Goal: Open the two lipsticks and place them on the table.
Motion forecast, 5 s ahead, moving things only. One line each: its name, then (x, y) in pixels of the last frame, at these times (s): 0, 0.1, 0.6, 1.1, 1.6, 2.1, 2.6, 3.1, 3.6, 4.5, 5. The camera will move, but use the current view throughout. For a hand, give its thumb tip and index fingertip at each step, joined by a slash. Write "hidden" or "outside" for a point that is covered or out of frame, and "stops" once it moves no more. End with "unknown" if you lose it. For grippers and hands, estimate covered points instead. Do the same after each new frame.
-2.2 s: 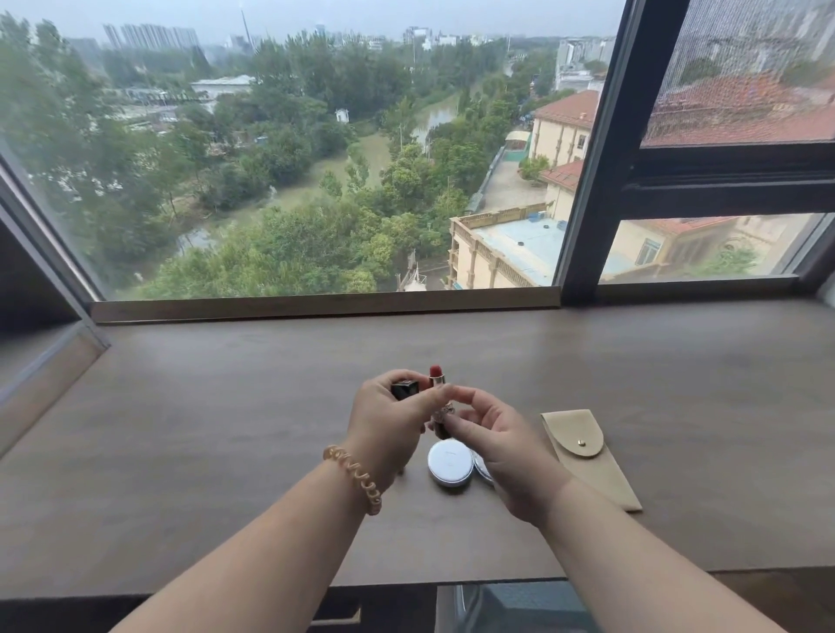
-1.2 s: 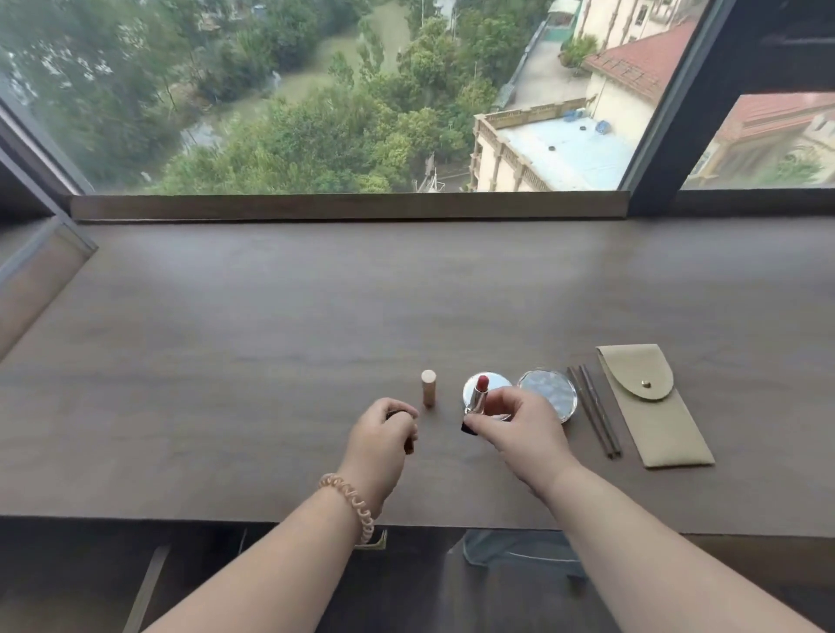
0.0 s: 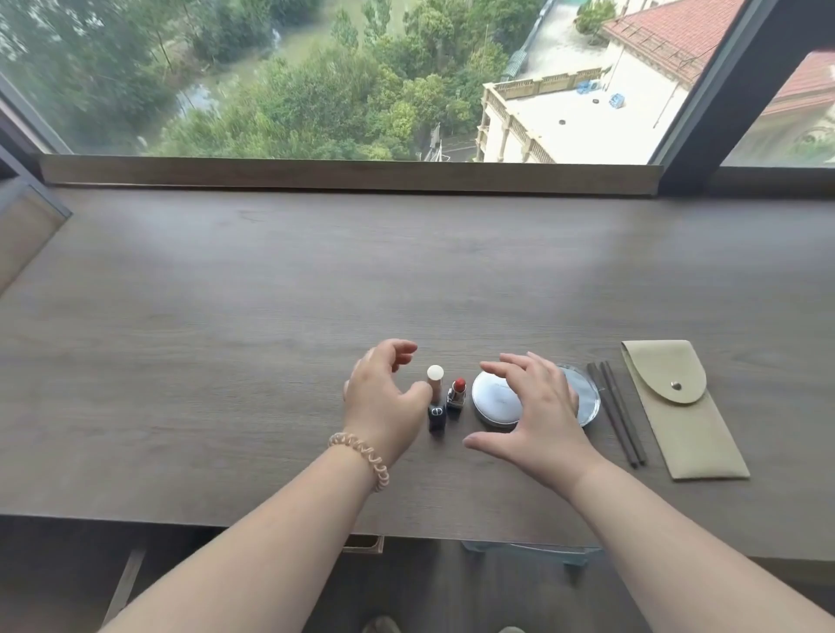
pink lip gloss tube: (436, 392) (436, 392) (425, 373) (436, 353) (503, 355) (493, 359) (457, 347) (435, 351) (428, 365) (418, 382) (369, 349)
cream lip gloss cap with wand: (434, 373) (434, 373) (426, 360) (466, 338) (549, 349) (566, 357) (493, 345) (489, 349) (495, 365) (479, 372) (492, 333)
left hand: (422, 381)/(418, 349) (428, 386)/(432, 351) (432, 373)/(436, 367) (447, 353)/(450, 331) (544, 367)/(472, 356) (530, 360)/(484, 361) (506, 331)/(465, 368) (470, 342)/(450, 362) (462, 364)/(447, 371) (418, 339)/(444, 373) (386, 353)/(388, 365)
right hand: (460, 440)/(477, 363) (468, 455)/(484, 361) (486, 452)/(497, 361) (480, 320)/(462, 343) (532, 265)/(507, 366) (533, 261)/(500, 381) (483, 322)/(486, 339) (485, 315)/(473, 352) (465, 382)/(475, 356) (457, 380)/(465, 364) (479, 339)/(473, 324)

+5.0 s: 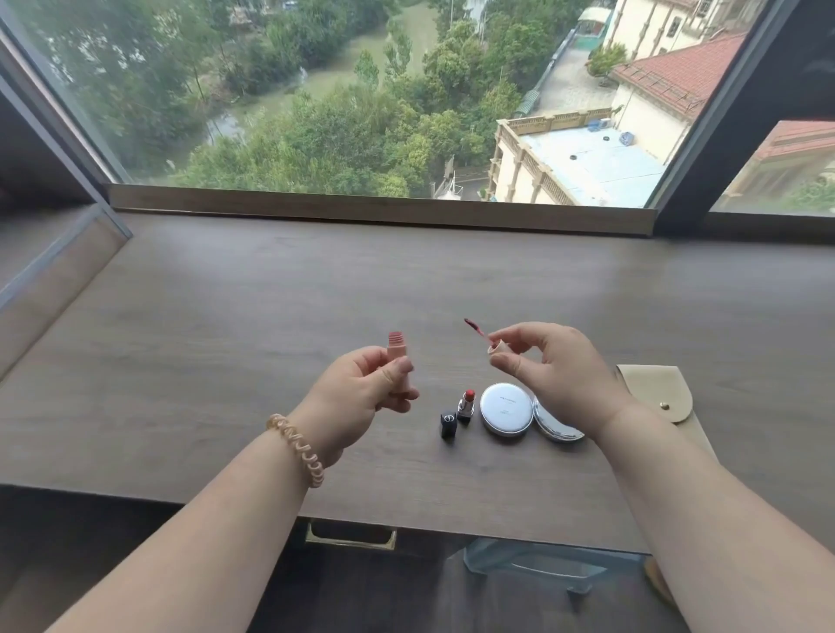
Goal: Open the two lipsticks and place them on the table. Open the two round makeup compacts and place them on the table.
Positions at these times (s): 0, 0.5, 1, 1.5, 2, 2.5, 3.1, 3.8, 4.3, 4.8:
pink lip gloss tube: (398, 356) (416, 384) (428, 389) stops
cream lip gloss cap with wand: (497, 347) (466, 363) (456, 381) stops
matte silver round compact: (506, 410) (506, 410) (506, 410) (506, 410) (502, 408) (557, 340) (649, 329) (605, 308) (620, 352) (599, 400)
left hand: (411, 360)/(412, 371) (427, 386)/(422, 387) (434, 387)/(430, 386) (431, 386)/(428, 374) (409, 384)/(406, 352) (475, 351)/(460, 322) (707, 376)/(667, 314) (672, 362)/(643, 307) (688, 391)/(661, 332) (598, 421)/(592, 419)
right hand: (486, 352)/(482, 340) (466, 372)/(466, 363) (456, 383)/(451, 379) (462, 387)/(447, 372) (495, 440)/(490, 376) (559, 371)/(551, 325) (671, 363)/(633, 294) (642, 332)/(600, 279) (794, 203)/(722, 302) (679, 255)/(724, 326)

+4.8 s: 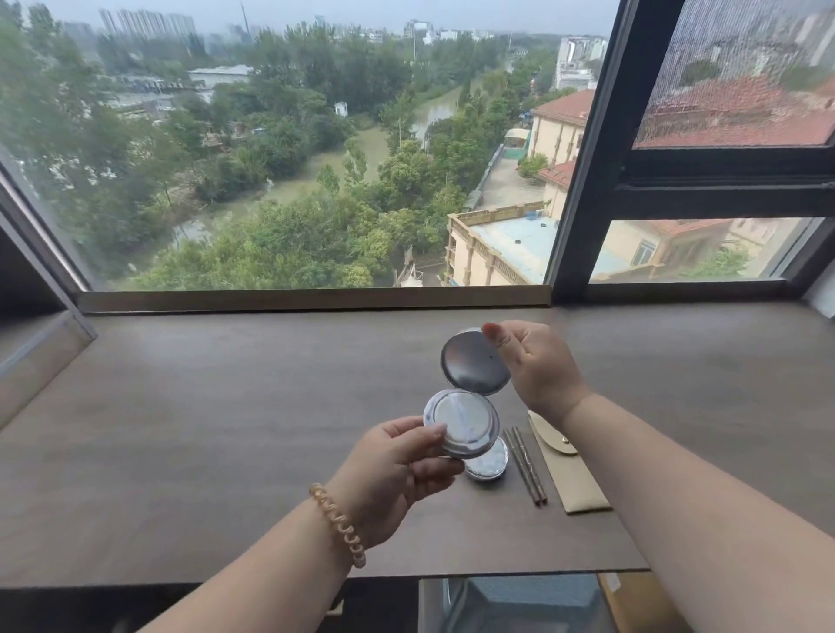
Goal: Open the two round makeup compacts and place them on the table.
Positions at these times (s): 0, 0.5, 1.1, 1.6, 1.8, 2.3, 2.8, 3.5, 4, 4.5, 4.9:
matte silver round compact: (461, 422) (441, 483) (439, 472) stops
shiny clear-lidded round compact: (487, 458) (487, 458) (487, 458) (479, 454) (489, 434) (488, 412) (478, 410) (574, 421) (531, 456) (503, 452) (500, 448)
left hand: (452, 432)/(452, 433) (433, 495)/(441, 494) (431, 483)/(424, 477) (426, 485)/(409, 485) (448, 459)/(435, 449) (504, 411)/(492, 400) (491, 419)/(490, 390) (547, 433)/(543, 429) (508, 477)/(505, 473) (489, 482)/(480, 484) (487, 485)/(478, 489)
right hand: (485, 319)/(519, 360) (482, 433)/(478, 426) (492, 473)/(490, 442) (478, 473)/(475, 425) (485, 439)/(488, 409) (493, 413)/(482, 398) (491, 388)/(474, 386) (571, 357)/(541, 385) (507, 421)/(501, 424) (485, 410)/(506, 429) (483, 416)/(503, 434)

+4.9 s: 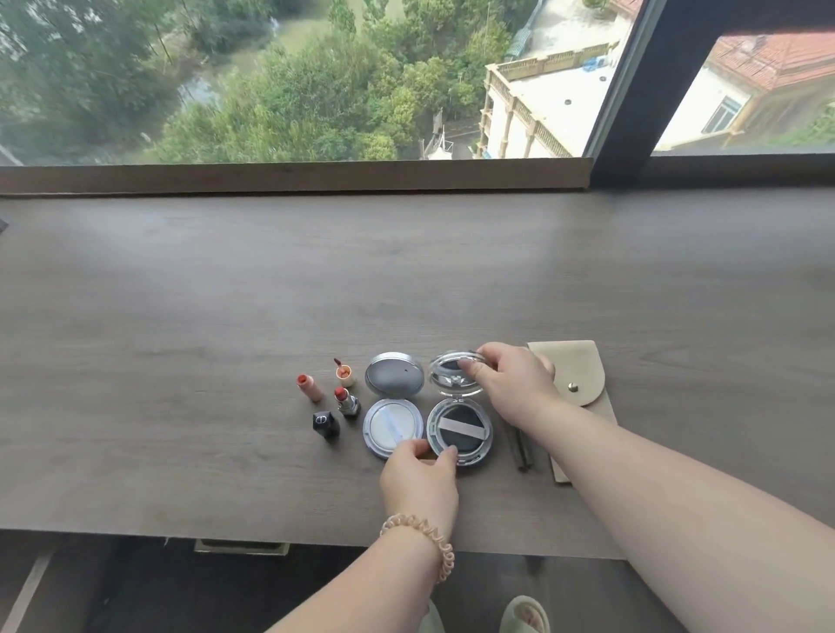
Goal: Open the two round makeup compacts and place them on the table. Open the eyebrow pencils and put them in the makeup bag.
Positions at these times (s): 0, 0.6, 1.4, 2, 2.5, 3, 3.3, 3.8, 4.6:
shiny clear-lidded round compact: (459, 429) (496, 444) stops
brown eyebrow pencil: (527, 449) (527, 449) (530, 406) (605, 421) (729, 378) (551, 413) (551, 410) (569, 410) (569, 410)
brown eyebrow pencil: (518, 449) (518, 449) (518, 449) (518, 449) (518, 449) (518, 449) (518, 449) (518, 449) (515, 425)
small brown pencil cap: hidden hidden hidden (526, 445) (449, 439) (476, 443) (491, 444) (515, 447) (526, 469)
left hand: (455, 443)/(442, 449) (463, 444)/(465, 436) (464, 461)/(472, 454) (549, 436)/(542, 430) (447, 439)/(452, 448) (514, 436)/(496, 412) (515, 433)/(501, 434) (502, 426)/(488, 427) (475, 434)/(465, 439)
right hand: (461, 352)/(487, 378) (518, 396)/(534, 409) (523, 416)/(541, 435) (590, 387)/(584, 397) (682, 367)/(668, 350) (526, 482)/(535, 425) (522, 474)/(529, 423) (518, 470)/(541, 462) (530, 462)/(545, 456)

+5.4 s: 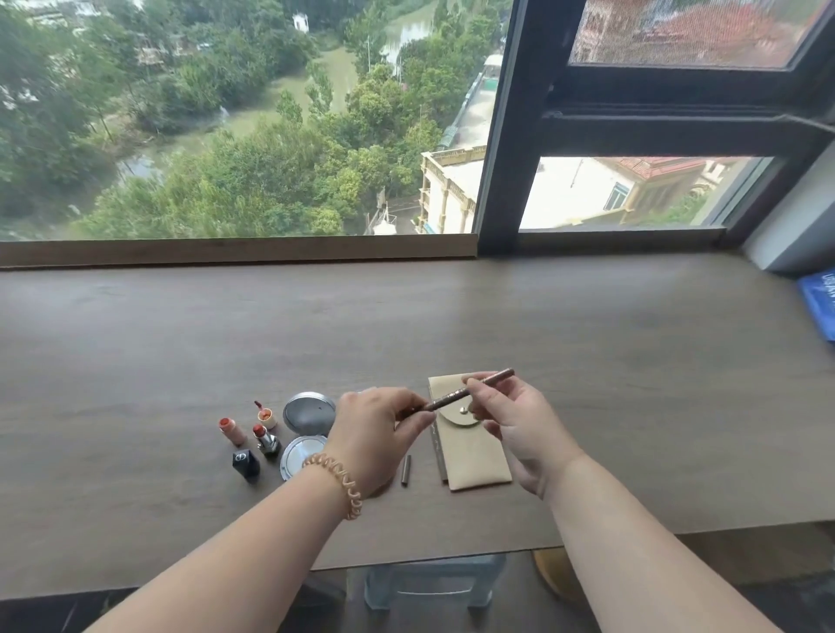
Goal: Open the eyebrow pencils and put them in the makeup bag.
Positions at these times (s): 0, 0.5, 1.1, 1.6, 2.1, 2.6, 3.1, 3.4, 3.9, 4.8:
brown eyebrow pencil: (467, 392) (460, 403) (690, 334) (427, 457) (422, 423) (438, 437) stops
small brown pencil cap: (420, 410) (416, 425) (304, 423) (410, 437) (412, 448) hidden hidden hidden hidden hidden
beige snap makeup pouch: (468, 435) (468, 435) (468, 435) (468, 435) (468, 435) (468, 435) (472, 423) (510, 402) (523, 406) (447, 485)
left hand: (433, 409)/(428, 410) (427, 421)/(422, 428) (304, 436)/(307, 446) (410, 444)/(408, 451) (416, 446)/(407, 442) (429, 440)/(422, 422) (450, 432)/(444, 420) (491, 388)/(479, 380) (493, 407)/(506, 392) (447, 469)/(471, 432)
right hand: (467, 383)/(466, 380) (449, 387)/(442, 402) (688, 320)/(664, 331) (417, 493)/(420, 432) (415, 489)/(426, 446) (460, 427)/(471, 398) (473, 415)/(479, 424) (510, 374)/(517, 391) (508, 376)/(498, 378) (471, 376)/(481, 395)

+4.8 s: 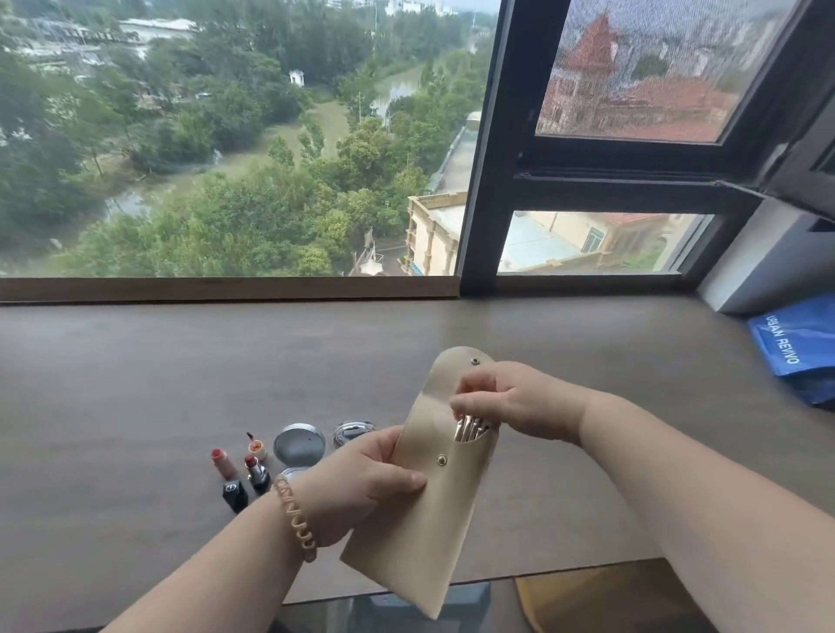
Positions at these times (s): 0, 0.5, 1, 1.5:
beige snap makeup pouch: (428, 493) (409, 538) (456, 499) (481, 480)
bunch of metallic makeup brushes: (470, 428) (470, 452) (465, 428) (474, 436)
left hand: (429, 487)/(451, 454) (426, 549)/(447, 474) (460, 526)/(458, 478) (478, 493)/(446, 485)
right hand: (451, 404)/(459, 420) (430, 401)/(477, 414) (483, 426)/(482, 435) (491, 462)/(489, 435)

